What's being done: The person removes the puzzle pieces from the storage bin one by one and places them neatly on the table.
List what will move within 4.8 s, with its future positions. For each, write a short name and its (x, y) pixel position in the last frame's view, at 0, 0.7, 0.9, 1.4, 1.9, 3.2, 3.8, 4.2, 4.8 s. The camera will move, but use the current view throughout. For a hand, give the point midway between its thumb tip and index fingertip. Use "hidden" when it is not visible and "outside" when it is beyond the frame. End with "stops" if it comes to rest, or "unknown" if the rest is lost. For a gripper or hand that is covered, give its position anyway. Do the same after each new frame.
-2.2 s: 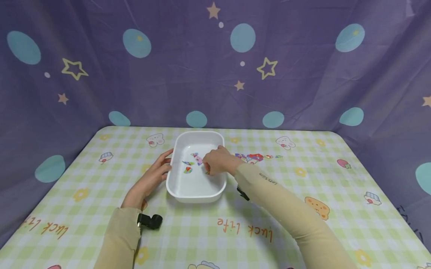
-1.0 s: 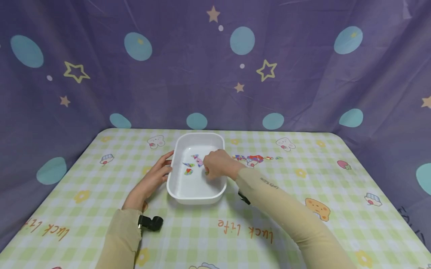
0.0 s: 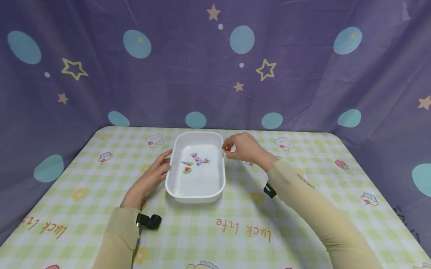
small orange carrot puzzle piece: (226, 149) (256, 146) (262, 146) (277, 150) (286, 154) hidden (287, 157) stops
right hand: (220, 151) (249, 147) (256, 147) (271, 151) (279, 155) (245, 148) (214, 146) (203, 154) (201, 162)

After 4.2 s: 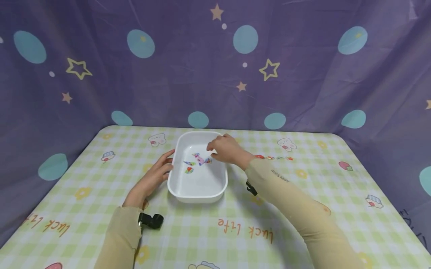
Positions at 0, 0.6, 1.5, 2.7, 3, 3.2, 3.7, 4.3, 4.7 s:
small blue and pink puzzle piece: (208, 161) (207, 159) (206, 159) (226, 148) (236, 154) (238, 158) (238, 164) stops
right hand: (205, 153) (203, 162) (202, 161) (222, 149) (231, 154) (232, 159) (233, 165) (234, 165) (229, 153)

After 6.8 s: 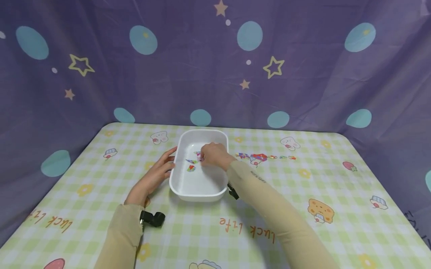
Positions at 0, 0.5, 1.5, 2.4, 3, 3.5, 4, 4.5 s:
pink character puzzle piece: (201, 158) (202, 161) (208, 157) (240, 157) (251, 161) (252, 163) stops
right hand: (198, 162) (199, 165) (203, 157) (233, 157) (246, 161) (246, 164) (241, 156) (213, 152)

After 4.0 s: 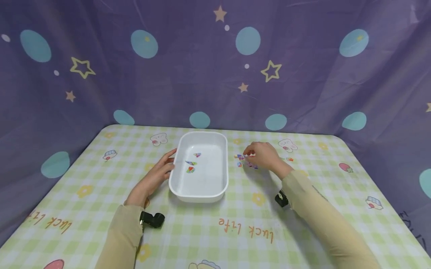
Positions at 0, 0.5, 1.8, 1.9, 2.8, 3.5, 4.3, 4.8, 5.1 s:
watermelon slice puzzle piece: (191, 170) (191, 170) (192, 170) (193, 170) (199, 165) (220, 154) (250, 155) (263, 159) (265, 163)
right hand: (239, 157) (212, 153) (186, 174) (187, 174) (193, 168) (213, 156) (243, 156) (256, 161) (258, 164)

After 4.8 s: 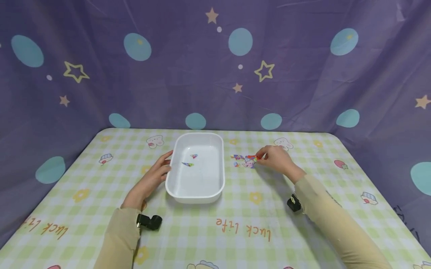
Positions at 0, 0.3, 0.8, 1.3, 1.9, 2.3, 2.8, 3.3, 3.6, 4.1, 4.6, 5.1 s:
right hand: (252, 160) (254, 163) (254, 165) (244, 157) (216, 148) (202, 151) (191, 161) (186, 166) stops

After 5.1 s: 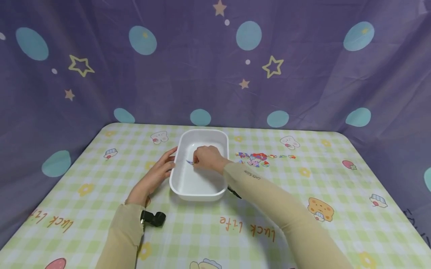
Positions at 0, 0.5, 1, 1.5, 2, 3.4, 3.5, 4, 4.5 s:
blue and green cone-shaped puzzle piece: (192, 162) (191, 160) (202, 154) (225, 151) (246, 155) (277, 163) (277, 163) (277, 163) hidden
right hand: (189, 164) (190, 163) (201, 155) (222, 152) (245, 154) (276, 165) (276, 165) (275, 160) (252, 152)

